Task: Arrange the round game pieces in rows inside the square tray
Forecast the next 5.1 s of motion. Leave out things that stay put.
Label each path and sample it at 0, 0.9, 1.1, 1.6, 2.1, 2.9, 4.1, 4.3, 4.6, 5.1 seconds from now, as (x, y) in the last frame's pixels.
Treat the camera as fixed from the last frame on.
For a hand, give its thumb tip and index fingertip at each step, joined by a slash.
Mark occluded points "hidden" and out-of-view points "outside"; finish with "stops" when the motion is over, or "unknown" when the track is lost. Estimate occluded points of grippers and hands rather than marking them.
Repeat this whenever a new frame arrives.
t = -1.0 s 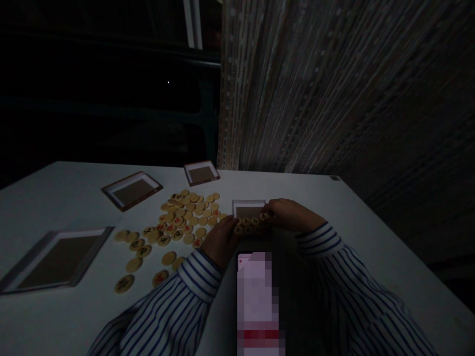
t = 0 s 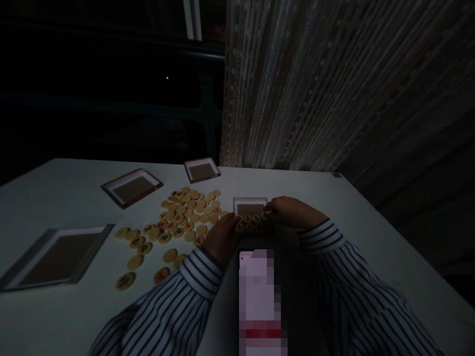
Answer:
left hand: (238, 231)/(241, 218) (238, 231)/(241, 218) (239, 231)/(240, 217) (239, 231)/(240, 218) (238, 231)/(240, 218) (239, 231)/(240, 218) (236, 233)/(241, 218) (236, 233)/(241, 218) (234, 232)/(241, 217) (158, 215)/(164, 206)
right hand: (269, 215)/(265, 213) (269, 217)/(264, 215) (270, 218)/(264, 217) (270, 218)/(264, 217) (269, 218)/(262, 215) (269, 218)/(261, 216) (278, 234)/(266, 216) (276, 233)/(266, 217) (281, 231)/(275, 217) (268, 231)/(263, 225)

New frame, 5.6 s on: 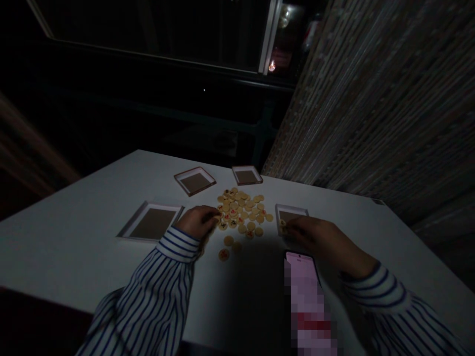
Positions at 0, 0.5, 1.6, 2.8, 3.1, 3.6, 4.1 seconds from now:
round wooden game piece: hidden hidden (224, 224) (240, 216) (251, 212) (272, 207) (300, 202)
left hand: (217, 217)/(219, 212) (216, 223)/(220, 216) (210, 216)/(215, 210) (210, 202)/(209, 198) (213, 201)/(214, 196) (237, 204)/(235, 197) (262, 208)/(261, 202)
right hand: (293, 232)/(286, 231) (247, 229)/(245, 227) (224, 229)/(224, 223) (242, 222)/(241, 215) (253, 218)/(250, 212) (273, 215)/(269, 204) (301, 209)/(297, 199)

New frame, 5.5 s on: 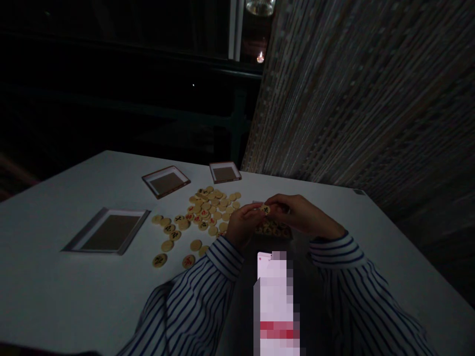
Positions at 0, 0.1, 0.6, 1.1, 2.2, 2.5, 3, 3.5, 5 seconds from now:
round wooden game piece: (265, 210) (265, 211) (266, 214) (268, 214) (283, 206) (283, 209) (282, 214) stops
left hand: (268, 214)/(263, 207) (269, 214)/(263, 209) (267, 213)/(263, 214) (267, 214)/(266, 213) (256, 225)/(260, 216) stops
right hand: (271, 213)/(264, 208) (270, 214)/(264, 210) (267, 219)/(261, 214) (268, 219)/(264, 213) (286, 211)/(281, 205) (285, 213)/(281, 208) (283, 216)/(280, 214) stops

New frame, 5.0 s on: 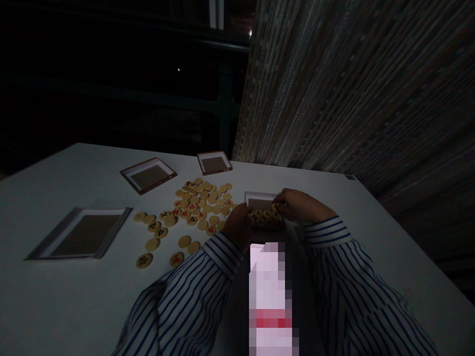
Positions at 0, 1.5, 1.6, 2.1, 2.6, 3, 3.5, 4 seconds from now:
left hand: (246, 216)/(253, 209) (246, 216)/(253, 209) (246, 216)/(253, 209) (246, 215)/(252, 206) (241, 200)/(242, 195) (221, 188)/(219, 183) (168, 179)/(164, 181) (147, 186)/(150, 185)
right hand: (278, 207)/(274, 205) (278, 206)/(273, 204) (279, 206)/(274, 203) (286, 197)/(279, 195) (294, 188)/(285, 185) (295, 186)/(287, 186) (288, 183)/(283, 185) (285, 180)/(276, 174)

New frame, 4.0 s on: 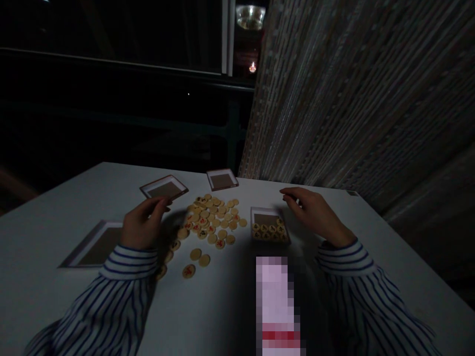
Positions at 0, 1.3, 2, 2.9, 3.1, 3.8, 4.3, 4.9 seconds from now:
left hand: (167, 202)/(168, 200) (164, 217)/(170, 211) (163, 221)/(170, 219) (165, 223)/(168, 225) (164, 223)/(167, 226) (163, 223)/(164, 228) (164, 225)/(168, 226) (175, 226)/(180, 226)
right hand: (287, 198)/(279, 191) (242, 209)/(236, 205) (219, 220)/(217, 221) (214, 232)/(209, 230) (210, 233)/(209, 233) (208, 229)/(209, 229) (212, 231)/(213, 230) (204, 234)/(208, 231)

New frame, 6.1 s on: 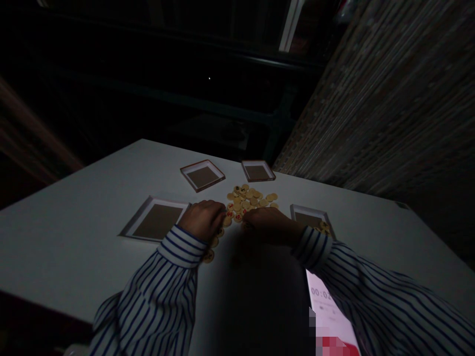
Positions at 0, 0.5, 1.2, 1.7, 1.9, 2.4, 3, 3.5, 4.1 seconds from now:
round wooden game piece: hidden (252, 222) (267, 227) (281, 230) (290, 231) (302, 226) (316, 220) (326, 219) (313, 218)
left hand: (223, 213)/(224, 212) (227, 211)/(229, 206) (238, 213)/(239, 207) (276, 226)/(272, 220) (288, 228)/(284, 223) (300, 226)/(294, 216) (314, 220)/(311, 213) (323, 215)/(320, 212) (315, 220)/(303, 216)
right hand: (247, 228)/(249, 226) (253, 226)/(253, 221) (273, 235)/(264, 222) (287, 238)/(278, 224) (296, 240)/(288, 225) (317, 233)/(308, 219) (328, 227)/(315, 217) (338, 223)/(325, 215) (322, 222)/(310, 216)

